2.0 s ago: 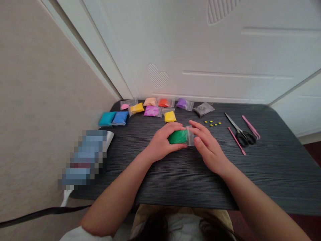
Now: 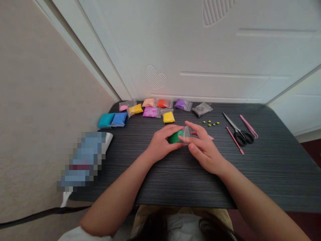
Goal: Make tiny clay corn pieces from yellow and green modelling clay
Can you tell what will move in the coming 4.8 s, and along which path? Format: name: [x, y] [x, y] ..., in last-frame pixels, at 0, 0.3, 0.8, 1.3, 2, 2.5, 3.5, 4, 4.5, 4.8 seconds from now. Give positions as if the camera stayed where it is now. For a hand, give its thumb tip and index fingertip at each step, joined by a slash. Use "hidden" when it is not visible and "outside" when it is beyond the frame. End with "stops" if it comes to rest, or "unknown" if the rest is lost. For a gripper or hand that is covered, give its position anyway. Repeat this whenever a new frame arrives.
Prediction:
left hand: [184, 145]/[184, 129] [185, 144]/[184, 128] [175, 147]/[180, 138] [180, 138]/[181, 130] [179, 132]/[177, 137] [176, 129]/[175, 135] [180, 140]/[180, 130] [181, 145]/[183, 135] stops
right hand: [189, 147]/[180, 139] [200, 136]/[190, 139] [203, 146]/[195, 143] [193, 137]/[191, 138] [188, 144]/[181, 132] [191, 143]/[182, 139] [193, 138]/[188, 135] [190, 148]/[188, 137] [191, 148]/[186, 140] [191, 144]/[188, 140]

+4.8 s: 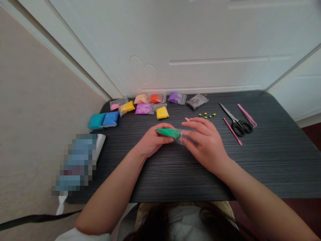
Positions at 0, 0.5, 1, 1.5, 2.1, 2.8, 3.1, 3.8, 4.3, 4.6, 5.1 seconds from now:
zip bag of green clay: [170, 134] [171, 131] [171, 131] [172, 130] [168, 127] [170, 129] [163, 124] [159, 121] stops
small green clay piece: hidden hidden hidden hidden [191, 123] [196, 118] [197, 116] [197, 118] [198, 118] [192, 123] [185, 128]
left hand: [174, 140]/[174, 130] [175, 139]/[174, 129] [174, 137]/[174, 129] [172, 135]/[173, 130] [167, 129]/[170, 124] [170, 132]/[172, 128] [163, 126]/[165, 120] [159, 123]/[160, 118] stops
right hand: [184, 140]/[180, 136] [184, 138]/[180, 135] [185, 137]/[182, 135] [184, 139]/[180, 131] [195, 124]/[192, 124] [186, 135]/[184, 133] [203, 117]/[198, 117] [199, 121]/[200, 116] [199, 118]/[198, 116] [194, 123]/[194, 114] [186, 131]/[182, 124]

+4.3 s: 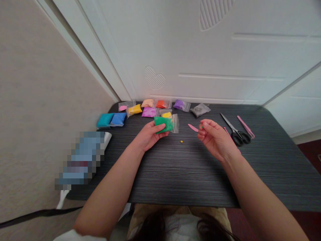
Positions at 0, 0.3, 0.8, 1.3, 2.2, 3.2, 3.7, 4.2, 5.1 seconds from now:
zip bag of green clay: [166, 124] [165, 124] [166, 123] [166, 124] [177, 133] [165, 123] stops
small green clay piece: [202, 125] [196, 128] [188, 134] [188, 134] hidden [186, 132] [191, 129] [197, 126] [205, 124]
left hand: [166, 126]/[167, 122] [165, 125]/[166, 122] [165, 126]/[167, 122] [165, 126]/[166, 122] [177, 137]/[178, 134] [164, 125]/[165, 121] stops
right hand: [204, 125]/[202, 123] [199, 128]/[198, 121] [189, 136]/[185, 129] [191, 138]/[186, 130] [185, 140]/[182, 138] [188, 136]/[186, 133] [192, 130]/[192, 132] [198, 126]/[196, 136] [206, 123]/[202, 123]

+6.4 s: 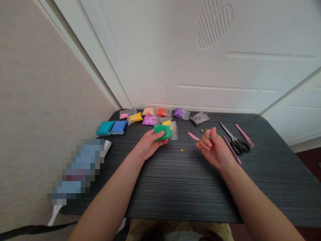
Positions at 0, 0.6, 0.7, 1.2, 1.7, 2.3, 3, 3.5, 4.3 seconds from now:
zip bag of green clay: [165, 132] [165, 132] [165, 132] [165, 131] [166, 133] [170, 135] [176, 144] [178, 146] [175, 146]
small green clay piece: [210, 137] [204, 133] [203, 134] [202, 132] [189, 144] [188, 145] hidden hidden hidden
left hand: [164, 133]/[166, 130] [164, 133]/[166, 130] [164, 133]/[166, 130] [164, 133]/[166, 130] [166, 135]/[167, 130] [168, 135]/[170, 129] [173, 146]/[181, 138] [176, 142]/[182, 140] [176, 143]/[178, 140]
right hand: [212, 127]/[209, 139] [206, 132]/[208, 137] [206, 131]/[206, 133] [204, 132]/[202, 129] [191, 145]/[186, 145] [191, 147]/[187, 141] [189, 150]/[183, 146] [189, 149]/[183, 139] [186, 152]/[180, 143]

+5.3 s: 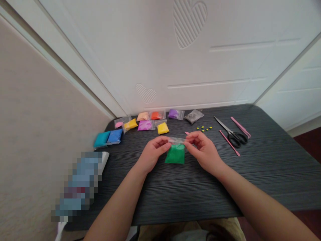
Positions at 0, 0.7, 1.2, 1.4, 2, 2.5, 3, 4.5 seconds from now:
zip bag of green clay: [176, 152] [172, 154] [169, 154] [169, 156] [167, 157] [171, 155] [171, 155] [168, 151]
left hand: [170, 146]/[172, 141] [171, 146]/[172, 147] [170, 143]/[172, 143] [171, 145]/[173, 144] [172, 146]/[174, 147] [175, 148]/[176, 148] [176, 150]/[177, 152] [169, 143]/[168, 142]
right hand: [186, 144]/[187, 140] [182, 150]/[179, 142] [183, 154]/[178, 149] [182, 156]/[178, 150] [179, 158]/[175, 158] [181, 153]/[179, 150] [181, 154]/[180, 154] [180, 149]/[183, 153]

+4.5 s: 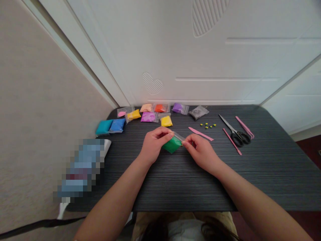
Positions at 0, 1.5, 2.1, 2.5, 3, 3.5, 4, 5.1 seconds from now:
zip bag of green clay: [173, 143] [149, 134] stops
small yellow clay piece: hidden [183, 145] [179, 138] [175, 135] [179, 131] [184, 133] [180, 141] [183, 141]
left hand: [174, 136]/[173, 135] [183, 149]/[185, 145] [180, 140]/[180, 134] [178, 137]/[177, 131] [181, 133]/[179, 128] [186, 135]/[185, 133] [183, 145]/[184, 141] [181, 146]/[185, 143]
right hand: [184, 143]/[186, 146] [190, 140]/[186, 137] [192, 140]/[186, 136] [193, 137]/[188, 133] [195, 135]/[190, 132] [196, 132]/[191, 129] [193, 135]/[187, 133] [193, 136]/[189, 133]

